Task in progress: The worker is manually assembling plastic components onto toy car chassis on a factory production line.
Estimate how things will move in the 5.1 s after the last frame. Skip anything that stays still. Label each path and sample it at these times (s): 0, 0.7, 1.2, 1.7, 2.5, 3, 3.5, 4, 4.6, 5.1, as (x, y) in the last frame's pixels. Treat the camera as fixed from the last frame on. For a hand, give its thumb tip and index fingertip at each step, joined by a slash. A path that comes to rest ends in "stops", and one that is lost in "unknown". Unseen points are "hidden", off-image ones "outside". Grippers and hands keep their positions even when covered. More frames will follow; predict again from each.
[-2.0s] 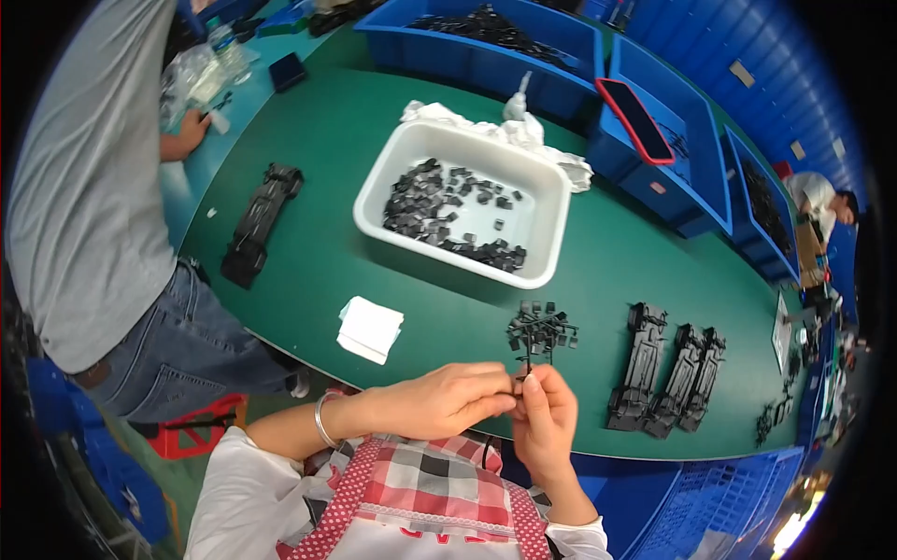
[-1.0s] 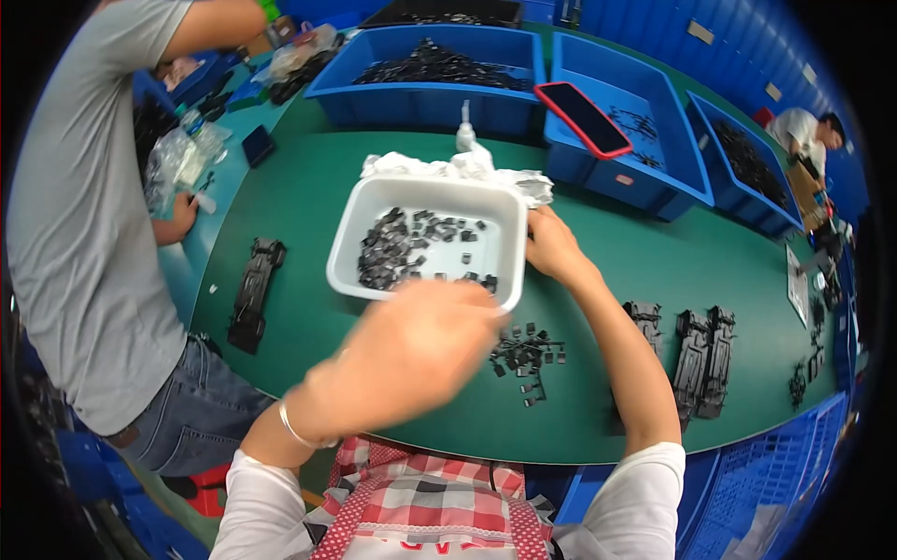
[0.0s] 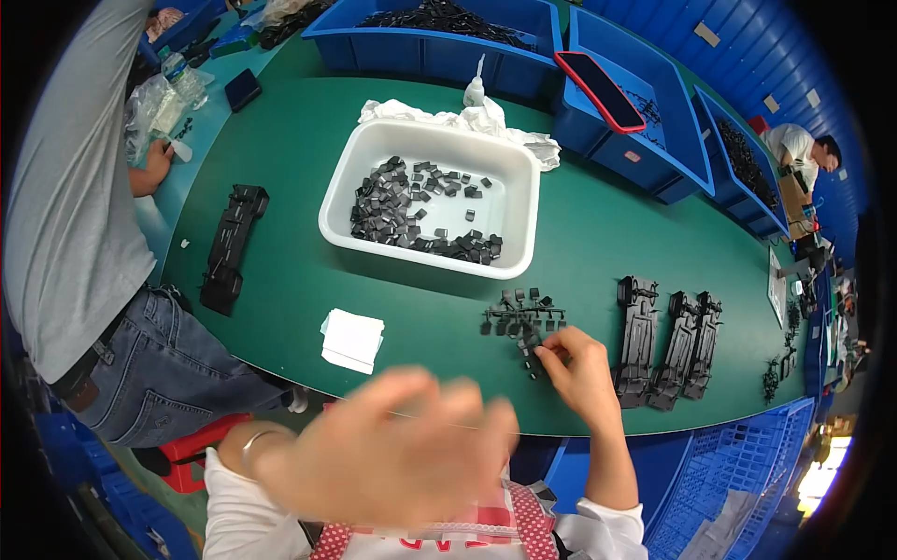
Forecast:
black plastic sprue with tabs: (533, 357) (566, 448) (515, 369) (534, 377) hidden hidden hidden hidden hidden hidden
black plastic sprue with tabs: hidden hidden hidden hidden hidden (504, 332) (509, 328) (533, 363) (549, 360) (548, 360)
left hand: (462, 457)/(483, 431) (408, 425)/(385, 436) (514, 388)/(496, 383) (508, 389)/(520, 395) (435, 262)/(441, 245) (499, 343)/(504, 314) (493, 332)/(512, 307) (526, 368)/(509, 370) (467, 278)/(486, 229) (418, 414)/(392, 437)
right hand: (541, 350)/(551, 353) (571, 442)/(575, 442) (515, 380)/(512, 368) (536, 380)/(546, 375) (518, 313)/(520, 302) (512, 341)/(521, 334) (520, 344)/(524, 337) (541, 375)/(541, 368) (556, 348)/(546, 343) (607, 349)/(597, 344)

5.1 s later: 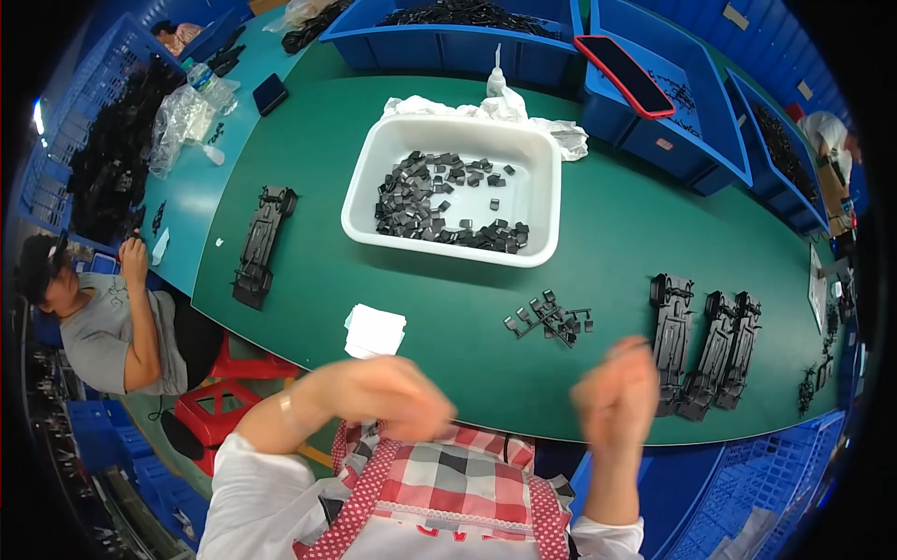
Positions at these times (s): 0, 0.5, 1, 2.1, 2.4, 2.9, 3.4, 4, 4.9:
black plastic sprue with tabs: (568, 364) (565, 364) (758, 83) hidden hidden hidden hidden hidden hidden
black plastic sprue with tabs: (524, 321) (524, 321) (524, 321) (524, 321) (526, 315) (500, 348) (484, 355) (527, 363) (494, 415)
left hand: (419, 413)/(396, 433) (520, 382)/(510, 402) (426, 320)/(431, 339) (443, 197)/(449, 177) (454, 251)/(457, 238) (498, 369)/(519, 326) (487, 363)/(481, 352) (410, 224)/(414, 167) (482, 432)/(491, 437)
right hand: (632, 355)/(622, 349) (554, 363)/(559, 358) (771, 49)/(761, 55) (748, 78)/(752, 90) (565, 327)/(565, 315) (513, 355)/(517, 342) (498, 361)/(507, 355) (546, 356)/(541, 345) (502, 409)/(504, 408)

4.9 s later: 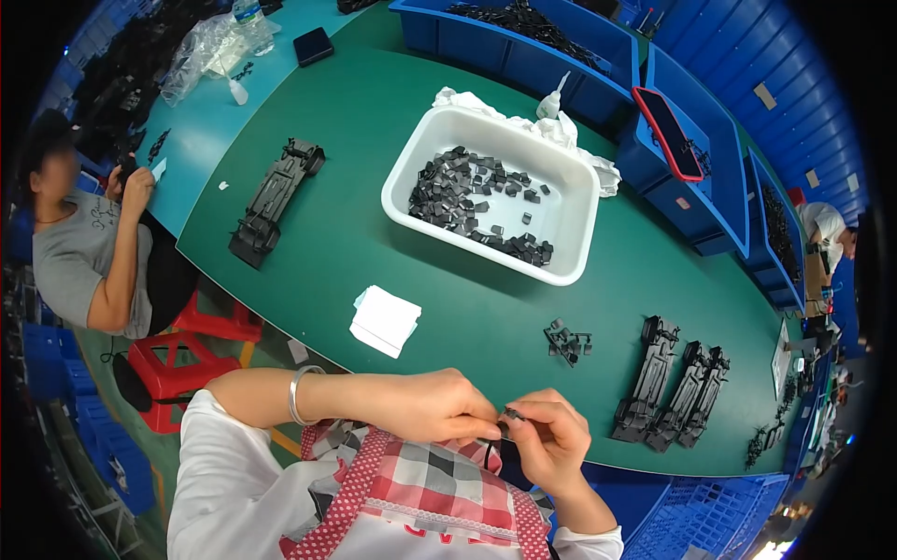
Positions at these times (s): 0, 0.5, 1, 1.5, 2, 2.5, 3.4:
black plastic sprue with tabs: (569, 343) (569, 343) (569, 343) (568, 343) (542, 337) (543, 350) (542, 364)
left hand: (491, 434)/(494, 439) (486, 225)/(499, 201) (482, 243)/(497, 218) (497, 346)/(503, 336) (531, 341)/(539, 286) (539, 355)/(538, 324) (496, 273)/(507, 240)
right hand: (513, 414)/(516, 413) (797, 185)/(797, 186) (733, 185)/(736, 166) (587, 350)/(590, 340) (562, 348)/(568, 345) (550, 366)/(556, 356) (531, 391)/(537, 388)

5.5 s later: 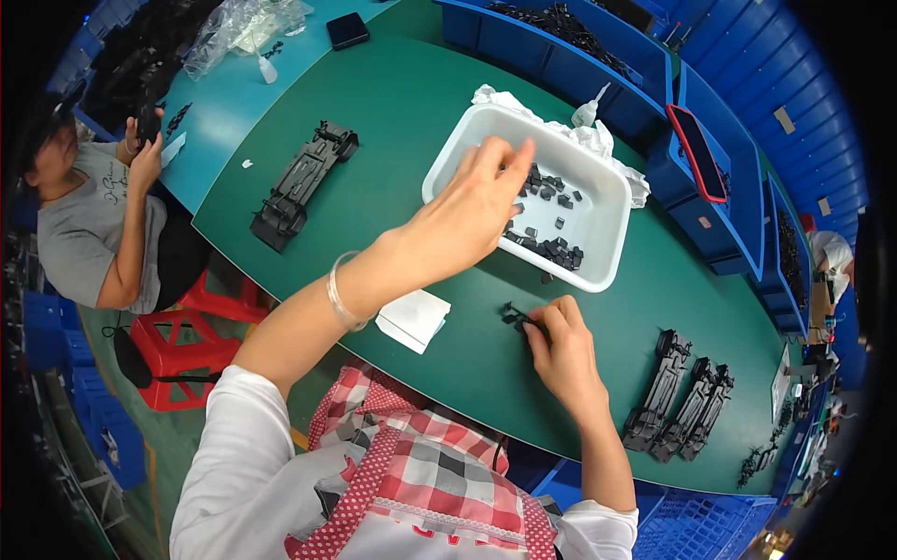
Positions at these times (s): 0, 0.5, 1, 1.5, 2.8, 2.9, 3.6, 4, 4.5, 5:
black plastic sprue with tabs: (520, 318) (497, 446) (568, 375) (517, 462) hidden hidden hidden hidden hidden hidden
left hand: (518, 219)/(538, 175) (476, 451)/(459, 431) (505, 223)/(533, 174) (490, 463)/(459, 453) (527, 193)/(529, 188) (519, 191)/(516, 189) (535, 300)/(531, 291) (530, 188)/(536, 172) (436, 280)/(445, 261) (429, 263)/(435, 243)
right hand: (535, 327)/(539, 316) (509, 453)/(511, 449) (567, 384)/(575, 377) (510, 463)/(520, 455) (766, 206)/(764, 207) (750, 202)/(747, 204) (555, 342)/(561, 338) (579, 307)/(581, 307) (580, 41)/(562, 29) (595, 19)/(591, 18)

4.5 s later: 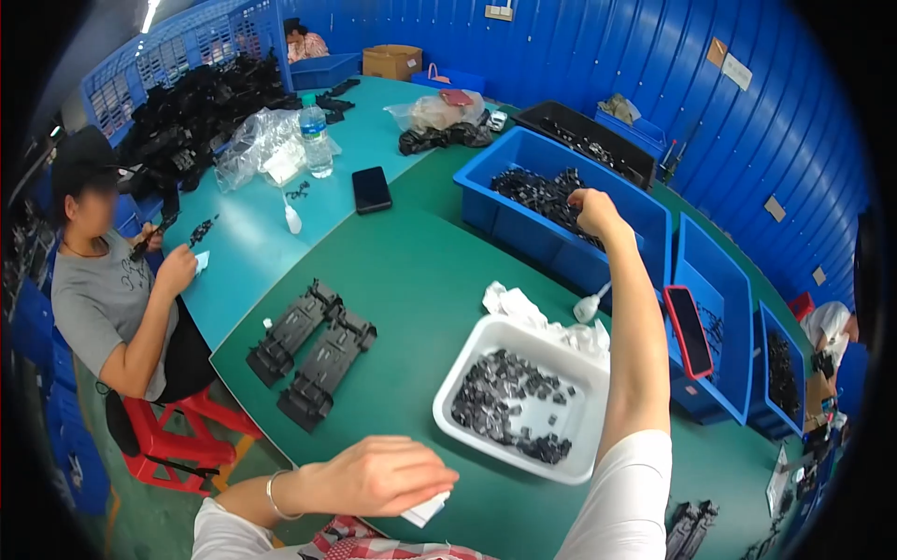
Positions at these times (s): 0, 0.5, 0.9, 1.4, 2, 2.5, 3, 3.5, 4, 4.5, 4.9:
black plastic sprue with tabs: hidden (597, 196) (578, 383) (528, 528) outside (559, 526) outside (568, 524) outside (553, 510) (513, 514)
left hand: (443, 487)/(452, 476) (438, 471)/(444, 457) (483, 445)/(495, 376) (514, 531)/(530, 514) outside (499, 425)/(522, 376) outside (510, 410)/(520, 394) outside (503, 409)/(474, 392) (484, 531)/(484, 519)
right hand: (586, 215)/(570, 201) (601, 189)/(598, 187) (586, 378)/(589, 372) (526, 542)/(540, 519) outside (564, 521)/(554, 530) outside (566, 527)/(556, 527) outside (558, 506)/(550, 509) (510, 519)/(532, 499)

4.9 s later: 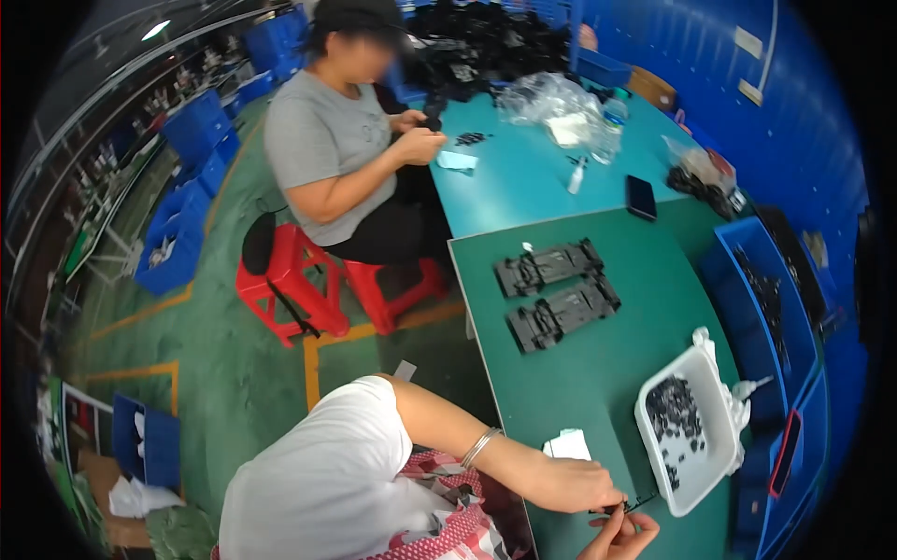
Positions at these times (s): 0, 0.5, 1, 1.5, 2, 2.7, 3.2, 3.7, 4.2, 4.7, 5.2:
black toy car chassis: (563, 314) (563, 314) (563, 314) (563, 314) (563, 314) (563, 314) (563, 314) (564, 319) (561, 349) (508, 411) (499, 433)
black plastic sprue with tabs: (624, 510) (586, 503) (586, 518) (621, 534) (652, 546) hidden hidden hidden hidden hidden hidden
left hand: (598, 512)/(603, 501) (575, 505)/(571, 501) (565, 513)/(557, 504) (552, 552)/(548, 548) (676, 415)/(698, 407) (636, 471)/(628, 472) (609, 320)/(596, 312) (573, 310)/(568, 280) (574, 330)/(569, 326) (519, 382)/(544, 381) (504, 411)/(534, 410)
right hand: (615, 514)/(638, 506) (585, 503)/(589, 504) (573, 517)/(583, 505) (546, 553)/(568, 553) (655, 549)/(672, 555) unknown

